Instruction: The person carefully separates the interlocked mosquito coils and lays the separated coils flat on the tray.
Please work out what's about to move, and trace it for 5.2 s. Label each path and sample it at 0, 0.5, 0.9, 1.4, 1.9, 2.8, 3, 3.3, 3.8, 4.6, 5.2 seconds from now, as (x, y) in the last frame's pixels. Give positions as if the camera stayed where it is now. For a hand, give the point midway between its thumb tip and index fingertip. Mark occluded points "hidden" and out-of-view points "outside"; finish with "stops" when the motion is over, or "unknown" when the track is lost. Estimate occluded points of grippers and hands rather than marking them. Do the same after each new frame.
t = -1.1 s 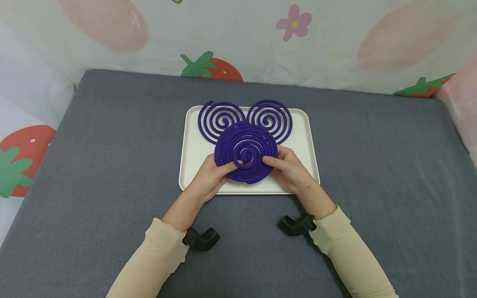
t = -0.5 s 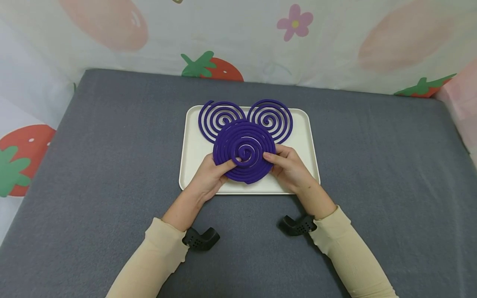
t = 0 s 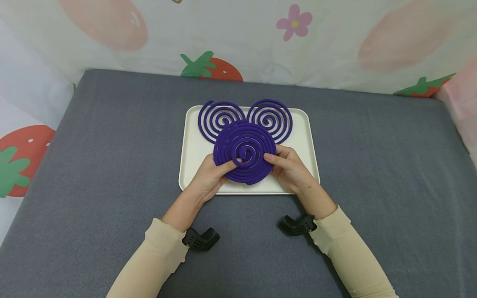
purple interlocked mosquito coil pair: (245, 152) (245, 152) (246, 152) (250, 141) stops
left hand: (239, 154) (237, 155) (238, 157) (229, 145) (227, 145) (227, 145) (226, 144) (226, 144) (225, 144) (231, 147) (228, 142)
right hand: (257, 153) (257, 153) (261, 151) (268, 142) stops

